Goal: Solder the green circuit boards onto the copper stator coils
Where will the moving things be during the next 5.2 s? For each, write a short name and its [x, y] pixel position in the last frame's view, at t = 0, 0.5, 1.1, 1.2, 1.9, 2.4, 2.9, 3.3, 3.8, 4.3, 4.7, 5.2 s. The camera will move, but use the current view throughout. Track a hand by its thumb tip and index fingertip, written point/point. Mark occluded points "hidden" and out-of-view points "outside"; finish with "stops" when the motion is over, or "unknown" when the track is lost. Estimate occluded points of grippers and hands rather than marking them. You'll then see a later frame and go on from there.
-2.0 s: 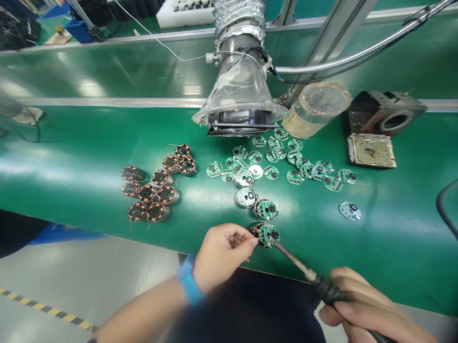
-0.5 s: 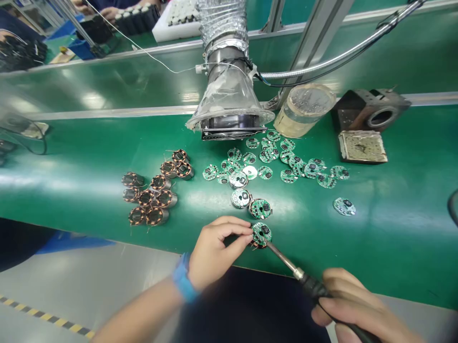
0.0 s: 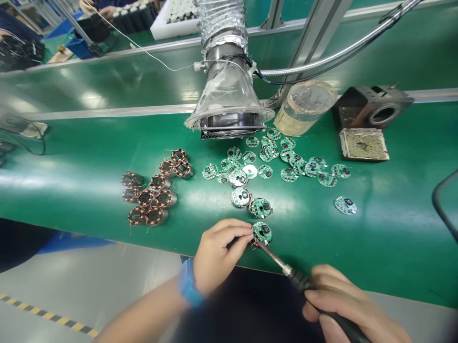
soldering iron: hidden [325, 285] [291, 248] [302, 247] [294, 252] [299, 227] [381, 218] [360, 237] [294, 240] [293, 241] [296, 240] [305, 243]
round green circuit board: [262, 232] [262, 234] [265, 237] [274, 240] [267, 236] [269, 216] [253, 193] stops
copper stator coil: [258, 239] [257, 239] [257, 236] [259, 238] [260, 234] [263, 218] [252, 199] stops
round green circuit board: [346, 205] [346, 205] [346, 205] [346, 205] [346, 205] [346, 205] [348, 205] [314, 217] [263, 232] [263, 234] [263, 233] [259, 233]
copper stator coil: [155, 215] [155, 215] [155, 215] [155, 215] [155, 215] [156, 216] [181, 225] [258, 233] [257, 234] [257, 233] [256, 232] [252, 232]
copper stator coil: [165, 198] [165, 198] [165, 198] [165, 198] [165, 198] [165, 198] [174, 207] [197, 214] stops
left hand: [250, 236]/[258, 233] [249, 235]/[257, 233] [258, 256]/[254, 225] [258, 251]/[259, 230] [259, 245]/[256, 230] [169, 222]/[162, 213] [186, 233]/[186, 223] [256, 248]/[256, 230] [244, 228]/[248, 225] [248, 246]/[255, 239] [253, 243]/[260, 241] [242, 233]/[248, 227]

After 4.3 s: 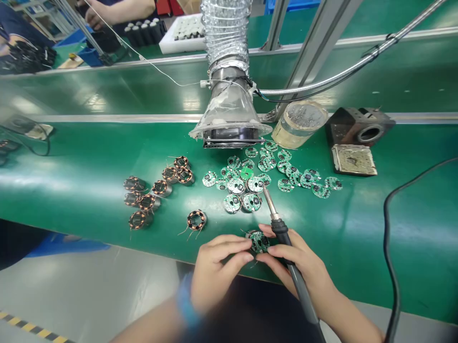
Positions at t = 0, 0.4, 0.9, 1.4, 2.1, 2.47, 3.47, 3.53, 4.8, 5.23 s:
soldering iron: [288, 250] [290, 248] [298, 251] [294, 283] [305, 281] [303, 266] [289, 252] [292, 251] hidden [308, 259]
round green circuit board: [259, 242] [260, 241] [256, 240] [256, 239] [256, 240] [256, 240] [255, 233] [254, 234] [256, 235] [259, 237]
copper stator coil: [253, 241] [252, 240] [249, 240] [249, 238] [248, 237] [248, 238] [248, 232] stops
left hand: [245, 254]/[251, 246] [249, 250]/[256, 249] [239, 241]/[245, 234] [244, 240]/[245, 244] [242, 240]/[245, 244] [239, 244]/[243, 238] [239, 244]/[252, 231] [239, 241]/[247, 228] [244, 239]/[243, 242] [249, 244]/[249, 248]
right hand: [266, 256]/[268, 251] [268, 253]/[271, 248] [281, 262]/[278, 251] [308, 308]/[298, 290] [322, 305]/[315, 290] [302, 280]/[297, 268] [278, 257]/[280, 244] [284, 258]/[288, 245] unknown

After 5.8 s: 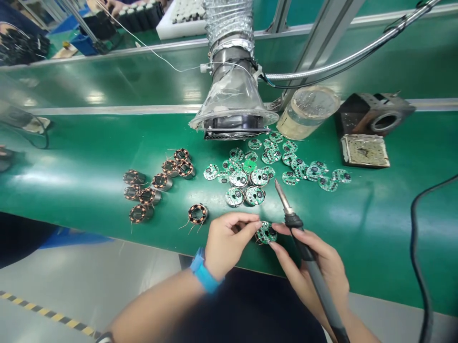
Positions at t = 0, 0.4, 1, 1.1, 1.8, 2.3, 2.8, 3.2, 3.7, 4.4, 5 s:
soldering iron: [302, 246] [294, 243] [289, 245] [300, 248] [310, 286] [305, 281] [314, 261] [289, 245] [312, 253] [321, 240] [328, 244]
round green circuit board: [266, 232] [261, 232] [262, 233] [260, 233] [261, 232] [262, 232] [261, 232] [264, 235] [277, 237] [254, 222] [247, 213]
copper stator coil: [260, 233] [257, 235] [256, 232] [255, 234] [257, 234] [257, 233] [256, 236] [255, 234] [264, 234] [251, 226] [245, 218]
round green circuit board: [291, 177] [291, 177] [291, 177] [291, 177] [291, 177] [291, 177] [291, 177] [291, 177] [291, 177] [291, 177] [308, 218]
copper stator coil: [198, 214] [198, 214] [198, 214] [198, 214] [198, 214] [198, 214] [198, 214] [198, 214] [198, 214] [198, 214] [233, 244]
left hand: [258, 223]/[261, 219] [244, 241]/[258, 238] [247, 243]/[260, 237] [248, 241]/[257, 235] [249, 238]/[255, 235] [248, 236]/[254, 233] [248, 236]/[254, 234] [249, 242]/[251, 227] [261, 245]/[272, 232] [252, 237]/[253, 223] [227, 252]/[232, 228]
right hand: [275, 246]/[289, 230] [273, 243]/[278, 228] [265, 246]/[274, 227] [277, 251]/[286, 233] [324, 299]/[318, 297] [317, 292]/[311, 288] [315, 277]/[309, 265] [269, 250]/[268, 246] [278, 251]/[298, 258] [291, 230]/[291, 222] [315, 249]/[308, 234]

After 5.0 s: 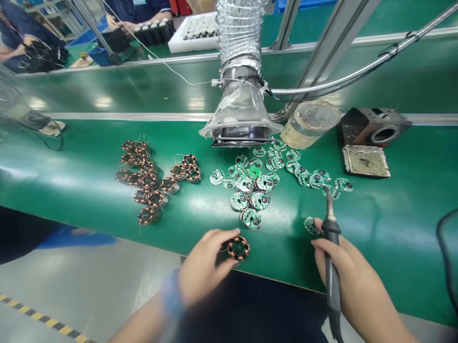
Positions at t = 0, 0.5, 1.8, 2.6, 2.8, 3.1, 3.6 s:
soldering iron: [332, 252] [344, 244] [318, 283] [313, 295] [319, 280] [296, 260] [294, 254]
round green circuit board: [312, 225] [315, 230] [266, 249] [267, 249] [266, 248] [266, 248] [266, 242]
copper stator coil: [238, 249] [262, 251] [258, 248] [258, 248] [258, 248] [258, 247] [258, 240]
left hand: [233, 256]/[238, 232] [245, 252]/[249, 252] [251, 244]/[255, 253] [252, 245]/[254, 250] [253, 244]/[255, 250] [256, 260]/[254, 254] [254, 253]/[262, 246]
right hand: [319, 256]/[311, 241] [318, 236]/[318, 234] [326, 317]/[318, 280] [324, 323]/[315, 300] [322, 301]/[313, 277] [273, 264]/[279, 264] [267, 255]/[275, 250]

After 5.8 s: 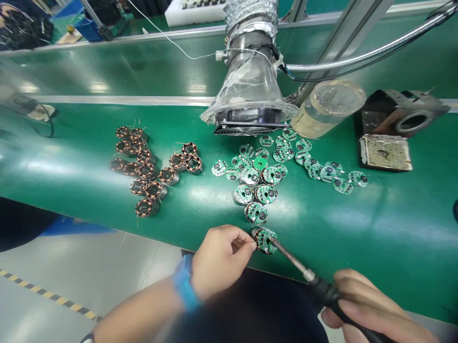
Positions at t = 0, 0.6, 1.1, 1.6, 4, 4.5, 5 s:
soldering iron: [326, 293] [308, 252] [304, 252] [334, 299] [337, 282] [326, 297] [341, 275]
left hand: [253, 243]/[256, 251] [259, 233]/[258, 228] [258, 250]/[274, 242] [263, 238]/[262, 239] [271, 251]/[265, 258] stops
right hand: [335, 316]/[334, 304] [282, 255]/[288, 252] [280, 254]/[286, 247] [364, 340]/[355, 316] [349, 308]/[347, 298] [346, 320]/[342, 312] [335, 297]/[322, 278]

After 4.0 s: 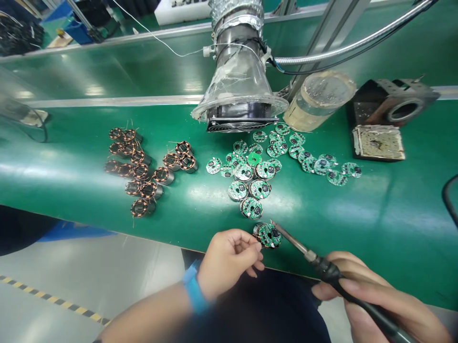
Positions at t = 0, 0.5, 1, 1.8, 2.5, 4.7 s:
soldering iron: [330, 272] [319, 288] [333, 266] [308, 249] [334, 201] [326, 269]
round green circuit board: [269, 234] [270, 234] [269, 234] [278, 238] [250, 203] [250, 203]
copper stator coil: [260, 232] [261, 233] [260, 233] [268, 229] [247, 208] [247, 208]
copper stator coil: [188, 162] [188, 162] [188, 162] [188, 162] [186, 166] [256, 235]
left hand: [266, 245]/[261, 253] [267, 245]/[262, 253] [265, 245]/[260, 253] [265, 238]/[276, 241] [190, 177]/[187, 174] [252, 232]/[253, 237]
right hand: [342, 298]/[340, 288] [339, 310]/[334, 302] [328, 287]/[315, 269] [283, 254]/[288, 255] [290, 199]/[304, 189] [352, 318]/[324, 279]

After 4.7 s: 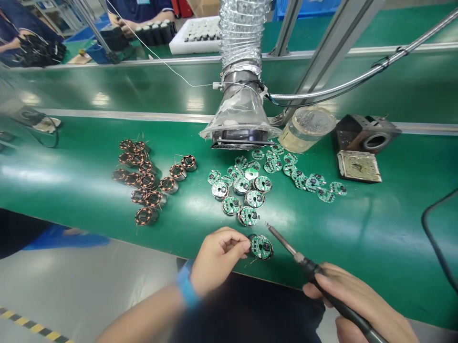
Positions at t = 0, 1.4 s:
right hand: [338, 320]/[313, 284] [323, 298]/[312, 279]

